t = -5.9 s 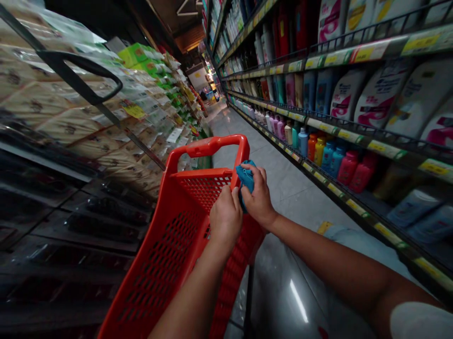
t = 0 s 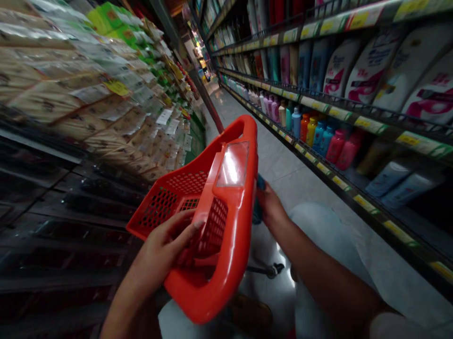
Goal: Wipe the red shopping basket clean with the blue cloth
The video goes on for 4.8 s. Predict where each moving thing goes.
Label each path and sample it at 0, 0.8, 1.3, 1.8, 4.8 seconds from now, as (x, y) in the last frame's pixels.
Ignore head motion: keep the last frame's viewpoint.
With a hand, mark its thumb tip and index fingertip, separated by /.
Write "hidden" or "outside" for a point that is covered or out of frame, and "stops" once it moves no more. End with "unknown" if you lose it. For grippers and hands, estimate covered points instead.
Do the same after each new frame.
red shopping basket cart: (198, 207) hidden hidden (176, 223) (180, 223)
blue cloth: (259, 196) (251, 196) (263, 180) (258, 184) (225, 206)
right hand: (255, 185)/(248, 177) (252, 202)/(233, 185) (270, 185)/(247, 166) (268, 199)/(241, 187) (227, 220)/(222, 204)

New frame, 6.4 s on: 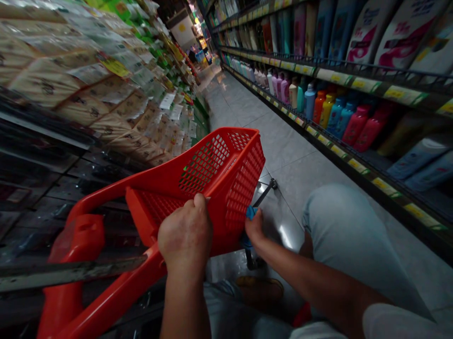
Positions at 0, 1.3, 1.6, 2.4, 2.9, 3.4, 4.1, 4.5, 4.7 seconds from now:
red shopping basket cart: (198, 198) (199, 198) (202, 198) (202, 197) (210, 192) (204, 200) (208, 192) (215, 182) (215, 179)
blue cloth: hidden (272, 169) (244, 197) (273, 184) (296, 168) (300, 200) (304, 205) (300, 225) (296, 212)
left hand: (201, 203)/(200, 214) (197, 216)/(197, 225) (199, 214)/(197, 225) (191, 216)/(187, 228) (187, 212)/(182, 222) (175, 226)/(173, 235) (256, 205)/(258, 203) (245, 215)/(246, 221) (277, 228)/(275, 223)

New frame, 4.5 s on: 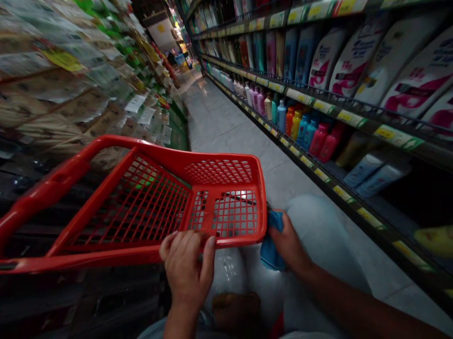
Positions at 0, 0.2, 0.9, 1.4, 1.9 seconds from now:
red shopping basket cart: (180, 202) (180, 199) (174, 200) (165, 216) (161, 239)
blue cloth: (273, 240) (267, 228) (258, 213) (263, 202) (241, 189)
left hand: (214, 239)/(215, 245) (248, 249)/(246, 244) (240, 251)/(238, 263) (239, 271)/(240, 280) (253, 301)/(249, 281)
right hand: (271, 223)/(271, 210) (268, 231)/(267, 216) (256, 208)/(256, 199) (258, 195)/(257, 182) (244, 192)/(237, 190)

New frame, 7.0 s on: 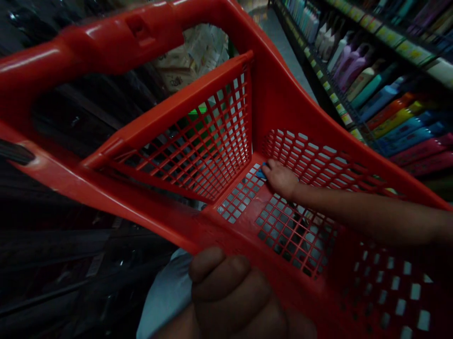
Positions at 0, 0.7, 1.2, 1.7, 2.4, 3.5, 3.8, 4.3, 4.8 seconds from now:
red shopping basket cart: hidden (260, 218) (277, 251) (264, 251) (309, 253) (339, 294) (351, 320) (346, 261) (380, 239)
blue cloth: (263, 171) hidden hidden (392, 204) (400, 236) outside outside (392, 305) outside
right hand: (261, 186)/(256, 184) (289, 265)/(278, 262) unknown

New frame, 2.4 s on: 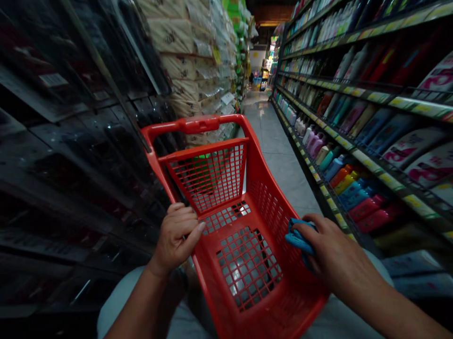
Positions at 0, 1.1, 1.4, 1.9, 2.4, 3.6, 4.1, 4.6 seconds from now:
red shopping basket cart: (234, 226) (239, 242) (238, 249) (245, 226) (259, 217) hidden hidden (274, 179)
blue cloth: (300, 240) (297, 299) (314, 306) (288, 283) (326, 283) (278, 261) (278, 211) (277, 225)
left hand: (202, 221)/(188, 241) (224, 308)/(236, 281) outside/(279, 336) (280, 326)/(271, 335) (312, 315)/(306, 282) unknown
right hand: (310, 246)/(291, 234) (308, 307)/(287, 286) (316, 294)/(296, 265) (285, 280)/(286, 262) (326, 261)/(298, 257) (276, 260)/(278, 239) (281, 216)/(281, 204) (273, 219)/(273, 209)

